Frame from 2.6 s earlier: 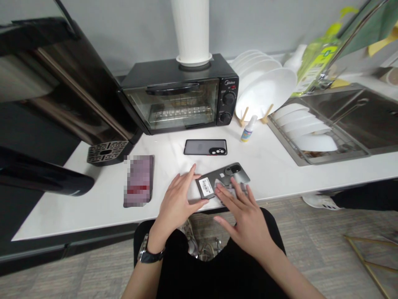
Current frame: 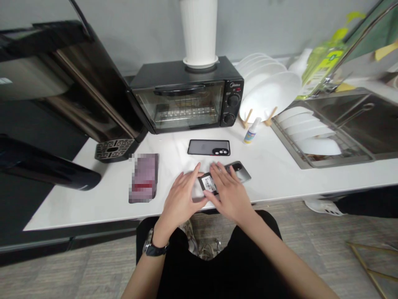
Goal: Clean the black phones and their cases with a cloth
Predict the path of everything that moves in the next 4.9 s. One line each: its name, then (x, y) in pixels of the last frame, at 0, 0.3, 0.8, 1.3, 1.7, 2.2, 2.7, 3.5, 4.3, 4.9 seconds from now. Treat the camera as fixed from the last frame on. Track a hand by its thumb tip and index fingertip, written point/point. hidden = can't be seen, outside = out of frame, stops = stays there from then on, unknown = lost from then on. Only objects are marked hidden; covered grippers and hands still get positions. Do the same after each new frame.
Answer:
gray cleaning cloth: (221, 176) (219, 191) (207, 175) (241, 177) (204, 169) (240, 172) (233, 182) (234, 173) (207, 181) (209, 180)
left hand: (206, 197)/(201, 164) (206, 197)/(199, 163) (205, 195)/(201, 163) (208, 196)/(200, 162) (196, 191)/(198, 162) (208, 196)/(199, 160) stops
right hand: (204, 192)/(210, 168) (210, 216)/(208, 190) (193, 198)/(203, 168) (235, 191)/(236, 169) (193, 187)/(198, 164) (233, 187)/(241, 165) (222, 208)/(224, 181) (224, 184)/(232, 163) (192, 217)/(196, 187) (202, 215)/(201, 187)

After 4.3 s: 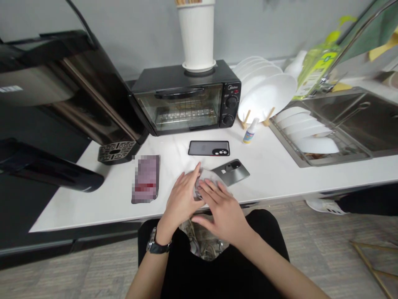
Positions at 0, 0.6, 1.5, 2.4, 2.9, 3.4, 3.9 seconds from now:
black smartphone with barcode sticker: (226, 176) (226, 175) (220, 175) (218, 180) (223, 174) stops
gray cleaning cloth: (208, 181) (210, 180) (257, 172) (241, 169) (207, 183) (198, 188) (195, 184)
left hand: (206, 195)/(202, 164) (207, 195)/(202, 164) (209, 191)/(205, 170) (209, 185)/(212, 182) (204, 187)/(207, 190) (202, 189)/(207, 192) (200, 190)/(205, 193)
right hand: (194, 216)/(197, 186) (204, 214)/(202, 186) (247, 184)/(240, 171) (228, 176)/(231, 168) (205, 190)/(202, 176) (201, 196)/(195, 177) (196, 197)/(191, 179)

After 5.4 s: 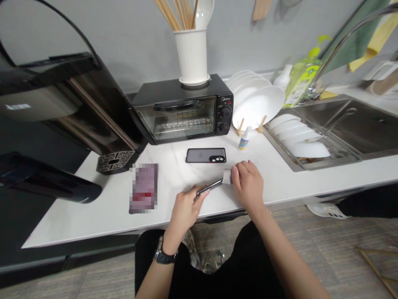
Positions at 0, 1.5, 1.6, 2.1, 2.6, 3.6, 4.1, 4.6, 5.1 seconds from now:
black smartphone with barcode sticker: (216, 184) (226, 178) (213, 185) (217, 177) (220, 178) (226, 179) (221, 176) stops
gray cleaning cloth: (229, 177) (203, 194) (220, 184) (210, 187) (201, 189) (194, 198) (191, 193) (190, 193) (184, 193)
left hand: (208, 192)/(210, 190) (202, 195)/(204, 201) (206, 192)/(203, 201) (205, 189)/(202, 192) (203, 191)/(203, 194) (201, 194)/(203, 198) (198, 196)/(203, 199) (198, 193)/(202, 198) (198, 192)/(201, 197)
right hand: (232, 168)/(230, 173) (200, 202)/(197, 187) (219, 180)/(219, 176) (211, 191)/(208, 176) (204, 194)/(199, 179) (198, 202)/(190, 190) (193, 199)/(185, 186) (198, 194)/(188, 186) (191, 199)/(183, 189)

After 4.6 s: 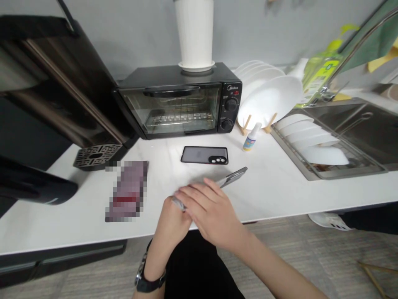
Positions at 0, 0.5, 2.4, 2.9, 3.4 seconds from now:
black smartphone with barcode sticker: (223, 182) (220, 183) (229, 173) (220, 163) (219, 168)
gray cleaning cloth: (182, 202) (174, 202) (238, 179) (231, 157) (222, 159)
left hand: (193, 201)/(197, 207) (192, 200)/(196, 205) (227, 178)/(228, 176) (217, 172)/(219, 178) (216, 172)/(217, 182)
right hand: (192, 204)/(180, 193) (182, 210)/(174, 196) (251, 171)/(233, 159) (213, 163)/(222, 153) (208, 164)/(216, 150)

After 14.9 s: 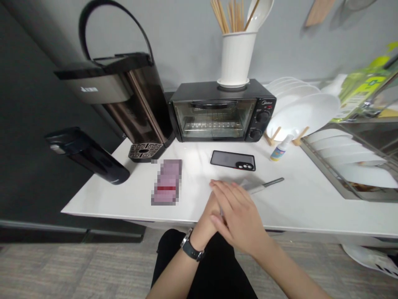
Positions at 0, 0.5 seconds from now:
gray cleaning cloth: (243, 188) (229, 202)

